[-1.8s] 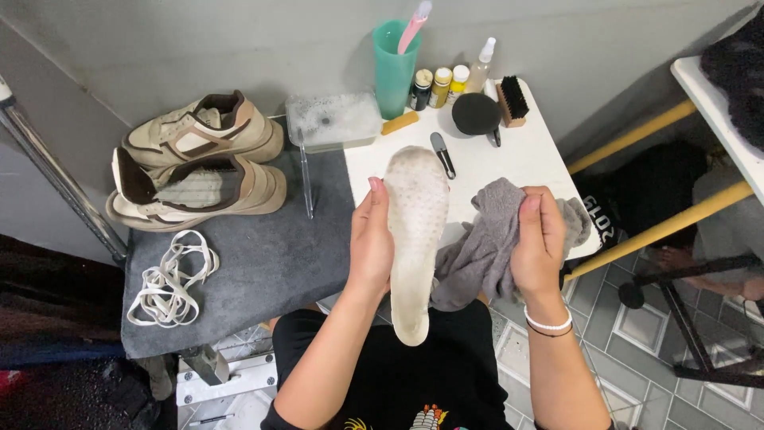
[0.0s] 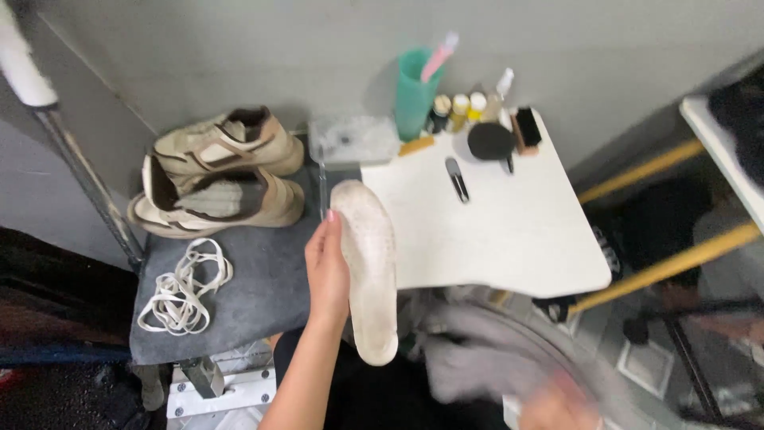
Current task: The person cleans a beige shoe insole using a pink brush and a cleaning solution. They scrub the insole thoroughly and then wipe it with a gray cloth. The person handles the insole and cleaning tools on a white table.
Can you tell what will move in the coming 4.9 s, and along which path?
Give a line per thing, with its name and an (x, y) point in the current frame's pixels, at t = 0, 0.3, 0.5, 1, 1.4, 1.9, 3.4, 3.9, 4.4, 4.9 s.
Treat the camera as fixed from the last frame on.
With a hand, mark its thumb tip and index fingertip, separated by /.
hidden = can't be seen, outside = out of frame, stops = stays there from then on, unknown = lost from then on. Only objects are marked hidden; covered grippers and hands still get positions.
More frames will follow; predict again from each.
beige shoe insole: (370, 269) (375, 253) (383, 256) (423, 296) (411, 281) (398, 260) (388, 287) (397, 282) (397, 275) (405, 254)
gray cloth: (495, 356) (453, 355) (506, 355) (432, 272) (444, 336) (453, 343) (656, 159) (519, 228) (533, 234) (531, 235)
left hand: (334, 207)/(338, 203) (340, 196)/(357, 190) (350, 193)/(371, 191) (426, 239)/(444, 257) (420, 236)/(406, 253) (404, 229)/(376, 247) (380, 230)/(380, 212) (376, 233)/(371, 209) (377, 229)/(374, 210) (379, 213)/(373, 180)
right hand: (530, 359)/(531, 349) (472, 337)/(477, 322) (495, 320)/(498, 298) (440, 275)/(445, 256) (451, 323)/(457, 323) (465, 323)/(480, 332) (728, 72)/outside (523, 187)/(528, 180) (520, 232)/(535, 168) (517, 209)/(551, 168)

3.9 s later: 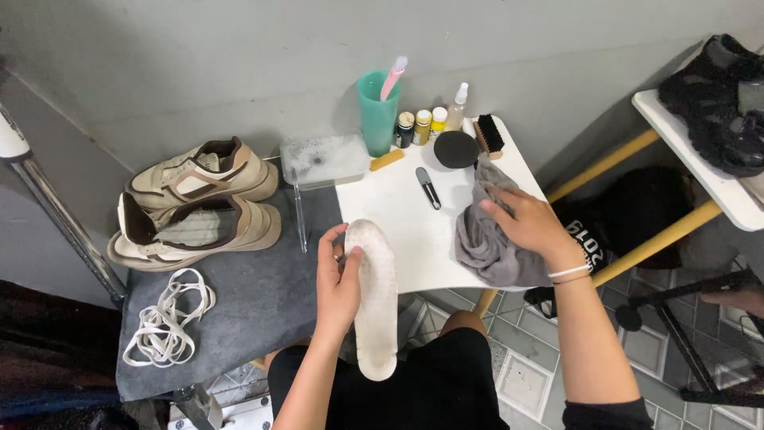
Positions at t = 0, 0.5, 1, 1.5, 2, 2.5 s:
beige shoe insole: (376, 299) (375, 292) (380, 271) (393, 256) (377, 258) (359, 251)
gray cloth: (492, 236) (504, 241) (501, 241) (513, 243) stops
left hand: (352, 253)/(345, 231) (352, 250)/(349, 231) (353, 234)/(345, 204) (342, 243)/(327, 212) (327, 273)/(323, 269) (335, 290)/(330, 260)
right hand: (487, 197)/(492, 190) (486, 239)/(497, 179) (480, 219)/(508, 177) (450, 281)/(455, 261) (438, 229)/(446, 224) (296, 207)/(313, 224)

